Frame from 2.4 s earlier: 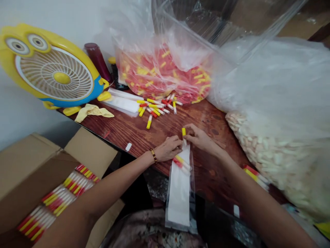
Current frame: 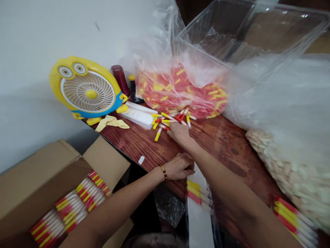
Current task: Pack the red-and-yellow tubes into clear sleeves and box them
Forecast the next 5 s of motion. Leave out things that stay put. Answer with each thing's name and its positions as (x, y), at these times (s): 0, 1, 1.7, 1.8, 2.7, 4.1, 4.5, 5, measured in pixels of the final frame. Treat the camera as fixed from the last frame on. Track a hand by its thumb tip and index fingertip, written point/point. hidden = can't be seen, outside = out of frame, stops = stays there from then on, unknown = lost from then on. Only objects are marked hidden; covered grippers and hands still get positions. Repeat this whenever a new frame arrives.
clear plastic sleeve: (200, 212) (200, 224) (199, 223) (197, 222) (198, 220) (197, 221) (196, 218) (196, 204)
white card strip: (199, 209) (202, 220) (200, 223) (199, 221) (199, 215) (200, 215) (198, 215) (196, 199)
yellow-capped tube: (199, 188) (199, 196) (200, 198) (199, 196) (198, 194) (198, 200) stops
red-capped tube: (169, 129) (197, 179) (203, 188) (202, 187) (200, 185) (198, 193) (198, 193) (197, 190)
yellow-capped tube: (158, 134) (158, 134) (158, 134) (158, 134) (188, 139) (201, 183) (199, 185) (197, 183)
right hand: (170, 130)/(170, 127) (196, 168)/(196, 168) (195, 166)/(195, 169) (195, 164)/(195, 168) (186, 136)/(183, 131) (198, 170)/(197, 171) (194, 141)/(193, 143) (181, 120)/(184, 121)

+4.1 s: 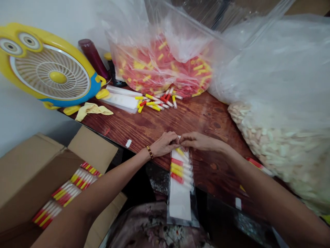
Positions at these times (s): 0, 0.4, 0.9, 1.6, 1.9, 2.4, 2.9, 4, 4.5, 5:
clear plastic sleeve: (181, 186) (181, 184) (182, 173) (183, 176) (185, 181) (185, 181) (185, 181) (183, 174) (177, 176) (176, 175)
white card strip: (180, 180) (180, 180) (179, 168) (181, 173) (187, 180) (187, 180) (187, 180) (184, 172) (178, 171) (177, 169)
yellow-capped tube: (181, 169) (181, 169) (180, 168) (180, 160) hidden hidden hidden (183, 161) (179, 166) (178, 166)
red-capped tube: (181, 164) (182, 164) (180, 161) (180, 155) hidden hidden hidden (183, 156) (179, 161) (179, 161)
red-capped tube: hidden hidden (165, 98) (174, 121) (181, 128) (186, 146) (188, 151) (178, 135) (177, 142) (181, 140)
left hand: (181, 145)/(178, 146) (180, 146)/(177, 148) (179, 145)/(177, 146) (176, 125)/(179, 126) (184, 130)/(182, 134) (188, 142)/(183, 149) (186, 146)/(184, 153) (176, 138)/(174, 139) stops
right hand: (181, 144)/(181, 146) (178, 119)/(177, 121) (166, 101)/(169, 101) (176, 125)/(178, 126) (186, 136)/(181, 137) (191, 142)/(186, 142) (189, 143)/(191, 151) (176, 131)/(178, 130) (175, 135)/(177, 136) (179, 132)/(178, 133)

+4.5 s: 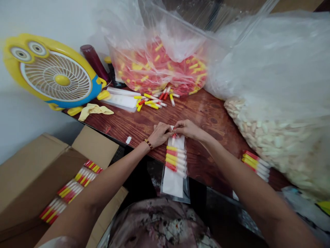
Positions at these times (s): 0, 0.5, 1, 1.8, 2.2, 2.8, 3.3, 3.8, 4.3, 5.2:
clear plastic sleeve: (175, 169) (174, 168) (174, 169) (170, 170) (170, 166) (172, 161) (175, 163) stops
white card strip: (175, 163) (174, 161) (173, 164) (170, 166) (170, 161) (172, 154) stops
yellow-capped tube: (176, 158) (176, 159) (174, 160) (172, 161) (172, 157) (173, 151) (175, 153) stops
red-capped tube: (176, 154) (176, 154) (175, 155) (173, 156) (173, 152) (173, 147) (175, 148) stops
yellow-capped tube: (176, 149) (176, 150) (175, 151) (173, 151) (174, 148) (174, 143) (175, 144) stops
red-capped tube: (174, 136) (177, 134) (178, 143) (175, 148) (175, 144) (175, 139) stops
yellow-capped tube: (172, 100) (172, 100) (172, 100) (172, 100) (172, 100) (176, 104) (178, 108) (183, 114) (177, 124) (185, 119)
left hand: (173, 132)/(170, 135) (173, 133)/(170, 135) (172, 134)/(171, 135) (172, 135)/(169, 135) (171, 132)/(170, 132) (173, 132)/(171, 131) (173, 131)/(171, 131) (171, 114)/(174, 118) (177, 120)/(177, 130) (170, 127)/(170, 128)
right hand: (172, 131)/(174, 132) (176, 127)/(175, 128) (174, 131)/(176, 136) (170, 133)/(171, 135) (174, 117)/(176, 120) (176, 109)/(181, 109) (177, 112)/(178, 107) (181, 115)/(186, 109) (183, 120)/(181, 124) (185, 114)/(187, 115)

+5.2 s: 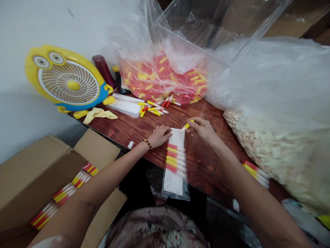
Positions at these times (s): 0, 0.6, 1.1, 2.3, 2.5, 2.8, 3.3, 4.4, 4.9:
clear plastic sleeve: (176, 170) (175, 170) (171, 171) (169, 171) stops
yellow-capped tube: (176, 160) (176, 161) (172, 166) (170, 166) (171, 167) (171, 167) (170, 166) (168, 170) (168, 175)
red-capped tube: (176, 156) (176, 156) (173, 161) (172, 162) (172, 162) (172, 162) (172, 161) (170, 165) (169, 170)
yellow-capped tube: (176, 152) (176, 152) (174, 157) (173, 157) (173, 157) (173, 157) (173, 156) (171, 161) (170, 165)
red-capped tube: (176, 147) (177, 148) (175, 153) (174, 153) (174, 153) (174, 153) (174, 152) (171, 157) (171, 160)
yellow-capped tube: (187, 126) (176, 136) (174, 142) (174, 146) (174, 146) (174, 146) (174, 147) (172, 152) (172, 155)
red-capped tube: hidden hidden hidden hidden (165, 102) (163, 104) (174, 130) (174, 140) (174, 143)
right hand: (187, 122)/(189, 122) (174, 130)/(176, 131) (174, 134)/(174, 136) (172, 118)/(173, 123) (168, 110)/(169, 111) (171, 109)/(173, 110) (177, 124)/(179, 124) (175, 133)/(175, 135) (176, 137)/(173, 139)

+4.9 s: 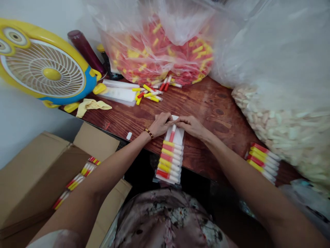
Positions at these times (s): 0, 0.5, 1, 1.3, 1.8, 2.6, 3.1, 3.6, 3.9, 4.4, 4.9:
clear plastic sleeve: (171, 157) (171, 158) (172, 158) (170, 158) (166, 153) (161, 146) (160, 148) (160, 144) (164, 148) (178, 154) (175, 169)
white card strip: (172, 149) (173, 148) (173, 147) (171, 147) (169, 139) (172, 121) (180, 113) (188, 102) (177, 113) (175, 116) (175, 116)
yellow-capped tube: (170, 164) (171, 166) (171, 165) (169, 165) (164, 159) hidden hidden hidden hidden hidden hidden
red-capped tube: (171, 159) (172, 160) (172, 160) (170, 159) (166, 154) hidden hidden hidden hidden hidden hidden
red-capped tube: (173, 134) (172, 135) (173, 135) (172, 135) (173, 130) (202, 108) stops
left hand: (174, 121)/(171, 123) (173, 121)/(171, 123) (173, 122)/(170, 124) (173, 121)/(171, 123) (171, 123)/(169, 121) (167, 131)/(164, 129) (167, 133)/(164, 131) (163, 127)/(157, 126) (169, 126)/(165, 127) (181, 136)/(181, 138) (177, 136)/(182, 120)
right hand: (176, 124)/(173, 126) (178, 126)/(174, 128) (179, 126)/(174, 129) (179, 126)/(175, 128) (178, 124)/(174, 122) (210, 108)/(209, 109) (203, 96)/(207, 100) (210, 107)/(217, 100) (198, 128)/(205, 114) (193, 139)/(196, 131) (185, 162)/(185, 143)

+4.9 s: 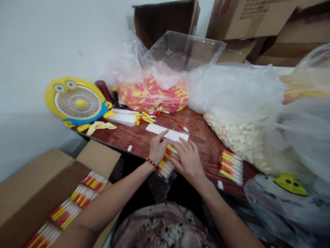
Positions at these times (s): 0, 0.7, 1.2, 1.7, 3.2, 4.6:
clear plastic sleeve: (166, 164) (187, 172) (200, 174) (233, 166) (223, 152) (223, 152)
white card strip: (168, 133) (168, 133) (168, 133) (168, 133) (168, 135) (192, 136)
yellow-capped tube: hidden (186, 172) (200, 176) hidden hidden hidden
red-capped tube: hidden (188, 167) (201, 171) hidden hidden hidden
yellow-capped tube: hidden (189, 163) (201, 166) hidden hidden hidden
red-capped tube: hidden (191, 159) (203, 161) hidden hidden hidden
yellow-capped tube: hidden (191, 153) (202, 156) hidden hidden hidden
clear plastic sleeve: hidden hidden hidden hidden (124, 120) (159, 155)
left hand: (167, 140)/(169, 131) (187, 155)/(185, 149) (201, 159)/(199, 154) (227, 160)/(229, 158) (126, 118)/(125, 119) (164, 148)/(162, 144)
right hand: (172, 156)/(171, 142) (195, 157)/(192, 155) (206, 165)/(206, 157) (242, 159)/(241, 159) (181, 139)/(186, 137) (208, 139)/(212, 138)

